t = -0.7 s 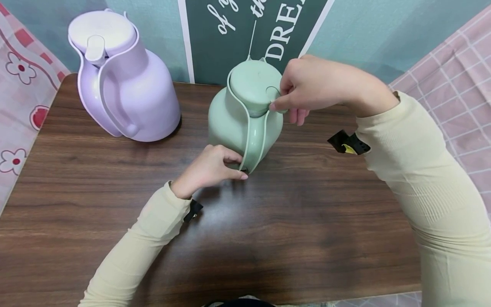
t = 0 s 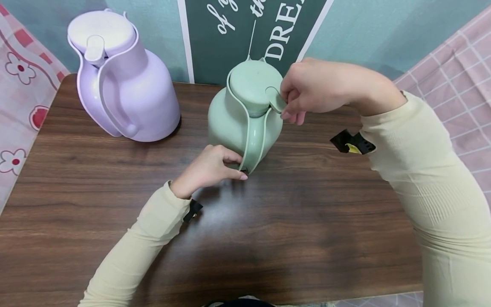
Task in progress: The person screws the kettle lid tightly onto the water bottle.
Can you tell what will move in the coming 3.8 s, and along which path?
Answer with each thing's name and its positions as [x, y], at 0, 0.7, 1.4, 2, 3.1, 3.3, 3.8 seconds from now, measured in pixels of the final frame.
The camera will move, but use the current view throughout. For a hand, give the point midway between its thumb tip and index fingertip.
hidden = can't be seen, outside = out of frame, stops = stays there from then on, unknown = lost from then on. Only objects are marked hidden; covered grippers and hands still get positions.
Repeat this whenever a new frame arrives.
right hand: [294, 116] [285, 116] [281, 118] [281, 114] [287, 88] [281, 85] [276, 79]

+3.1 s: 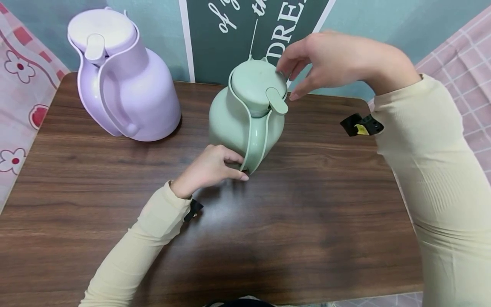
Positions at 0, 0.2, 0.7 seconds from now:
right hand: [290, 88] [284, 85] [278, 79]

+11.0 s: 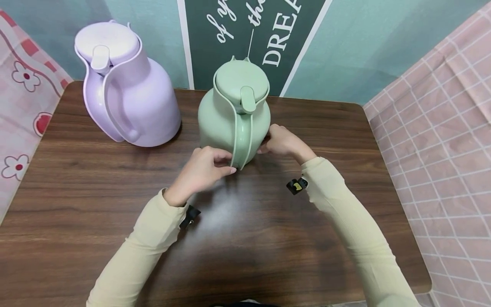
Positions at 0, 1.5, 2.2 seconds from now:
green thermos kettle: [234, 124] [209, 103] [209, 100]
green kettle lid with lever: [242, 81] [210, 56] [210, 53]
left hand: [241, 166] [207, 142] [207, 136]
right hand: [266, 150] [240, 133] [238, 130]

